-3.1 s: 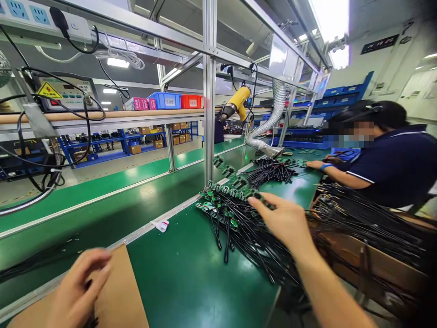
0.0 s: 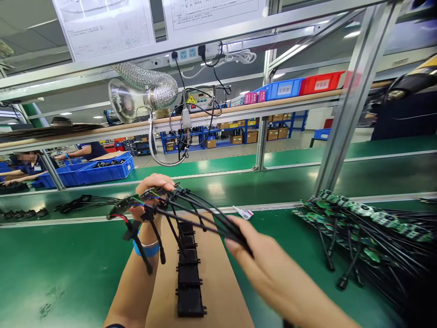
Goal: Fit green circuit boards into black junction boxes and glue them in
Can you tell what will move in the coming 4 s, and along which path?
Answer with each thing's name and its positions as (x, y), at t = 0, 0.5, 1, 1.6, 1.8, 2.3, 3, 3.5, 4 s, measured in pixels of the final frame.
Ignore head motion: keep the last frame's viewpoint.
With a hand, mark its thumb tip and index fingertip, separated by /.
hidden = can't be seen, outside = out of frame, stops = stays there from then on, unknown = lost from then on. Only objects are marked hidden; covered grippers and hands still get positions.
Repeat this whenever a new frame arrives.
round green circuit board with black cables: (175, 189) (199, 205) (180, 217) (191, 238) (189, 236) (187, 224) (185, 226) stops
round green circuit board with black cables: hidden (189, 210) (173, 214) (195, 261) (192, 259) (192, 259) (193, 263) (186, 238) (188, 239)
round green circuit board with black cables: hidden (176, 215) (161, 210) (194, 279) (192, 274) stops
round green circuit board with black cables: hidden (165, 220) (150, 205) (196, 308) (195, 299) stops
round green circuit board with black cables: (119, 210) (150, 225) (138, 199) (191, 310) hidden hidden hidden hidden hidden
left hand: (124, 203)/(159, 182) (182, 215)/(203, 216) (167, 247)/(172, 238) (163, 275)/(179, 249) (170, 251)/(169, 254) (169, 228)/(171, 230) (176, 262)/(175, 263) (171, 240)/(172, 241) (171, 241)/(171, 244)
right hand: (225, 236)/(216, 223) (204, 176)/(215, 182) (212, 186)/(225, 182) (192, 242)/(191, 241) (189, 237)/(189, 237) (202, 225)/(203, 230) (193, 264)/(194, 259) (199, 233)/(200, 237) (203, 238)/(202, 242)

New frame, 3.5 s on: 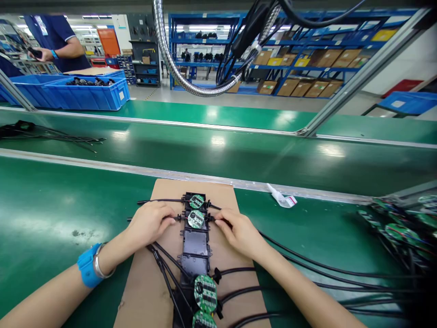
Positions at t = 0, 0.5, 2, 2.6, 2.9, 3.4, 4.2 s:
round green circuit board with black cables: (203, 321) (203, 321) outside (193, 279) (196, 285) stops
round green circuit board with black cables: hidden hidden hidden outside outside (191, 321) (193, 323)
left hand: (174, 218)/(175, 218) (174, 218)/(173, 220) (175, 306)/(176, 299) (156, 262)/(155, 265) (154, 311)/(165, 314) (124, 318)/(133, 313) (188, 260)/(195, 257)
right hand: (219, 218)/(217, 222) (222, 225)/(218, 228) outside (217, 279)/(214, 271) outside (229, 312)/(233, 327) (270, 190)/(276, 195)

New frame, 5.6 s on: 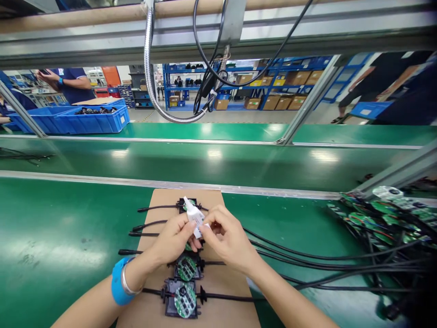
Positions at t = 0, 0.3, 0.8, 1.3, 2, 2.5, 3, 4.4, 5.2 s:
white glue tube: (195, 217) (194, 217) (201, 221) (191, 190) (178, 191) (179, 192) (182, 193) (180, 206) (188, 204)
left hand: (199, 221)/(200, 233) (198, 221)/(200, 226) (203, 225)/(210, 234) (192, 229)/(196, 217) (196, 235)/(195, 216) (195, 234)/(194, 217) (195, 234)/(193, 217) (194, 250)/(197, 234) (193, 253)/(197, 235)
right hand: (202, 226)/(206, 230) (202, 235)/(200, 228) (203, 228)/(198, 226) (191, 193)/(200, 198) (182, 196)/(189, 196) (183, 196)/(190, 196) (187, 198)/(193, 197) (185, 212)/(192, 212) (193, 210)/(199, 211)

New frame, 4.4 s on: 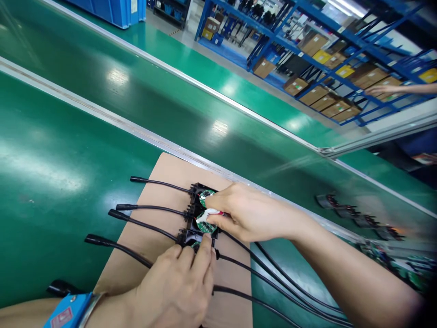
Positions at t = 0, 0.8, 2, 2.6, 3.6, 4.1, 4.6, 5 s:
white glue tube: (212, 214) (228, 219) (201, 255) (216, 273) (243, 285) (262, 313) (201, 307) (192, 300)
left hand: (205, 277)/(213, 249) (202, 277)/(211, 248) (183, 317)/(200, 291) (183, 325)/(199, 291) (212, 304)/(224, 280) (233, 285)/(231, 282) outside outside
right hand: (210, 218)/(222, 222) (227, 222)/(237, 229) (203, 261)/(217, 266) (220, 281)/(234, 286) (244, 294)/(252, 299) outside/(251, 308) (192, 314)/(204, 309) (189, 301)/(198, 306)

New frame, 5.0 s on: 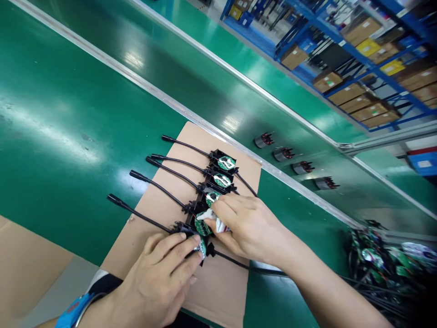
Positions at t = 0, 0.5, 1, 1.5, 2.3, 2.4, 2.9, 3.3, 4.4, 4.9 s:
white glue tube: (214, 219) (213, 219) (212, 221) (221, 236) (223, 222) (223, 223) (210, 254) (205, 250) (216, 254) (287, 232)
left hand: (195, 272)/(205, 256) (196, 273)/(206, 252) (193, 269)/(206, 251) (196, 273)/(205, 251) (197, 272)/(207, 252) (196, 272)/(206, 253) (179, 292)/(197, 283) (177, 291)/(193, 282) (177, 287)/(193, 278) (174, 287)/(193, 283)
right hand: (212, 218)/(218, 223) (211, 219)/(217, 224) (212, 220)/(218, 226) (220, 236)/(227, 244) (223, 221)/(228, 232) (224, 221)/(230, 231) (208, 256)/(211, 259) (206, 250)/(208, 260) (218, 252)/(217, 260) (275, 229)/(278, 231)

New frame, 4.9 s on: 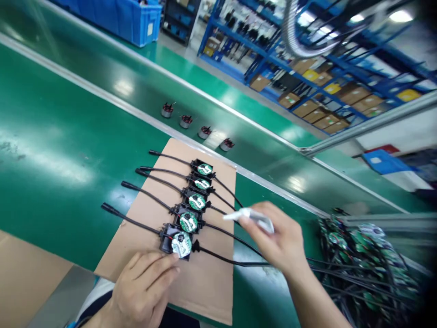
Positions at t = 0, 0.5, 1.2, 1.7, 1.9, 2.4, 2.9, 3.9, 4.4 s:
round green circuit board with black cables: (181, 244) (181, 244) (184, 243) (183, 241) (178, 238) stops
white glue tube: (251, 217) (269, 184) (272, 189) stops
left hand: (164, 277)/(181, 271) (165, 273)/(181, 271) (157, 232)/(160, 234) (165, 231)/(166, 231) (165, 228)/(166, 230) (164, 227)/(167, 235) (163, 230)/(165, 240) (165, 254)/(181, 252) (163, 259)/(188, 246)
right hand: (242, 215)/(244, 217) (265, 180)/(269, 175) (210, 257)/(203, 254) (204, 268)/(193, 274) (193, 264)/(181, 252) (182, 259)/(177, 236) (183, 256)/(177, 236) (198, 245)/(195, 257) (199, 254)/(194, 254)

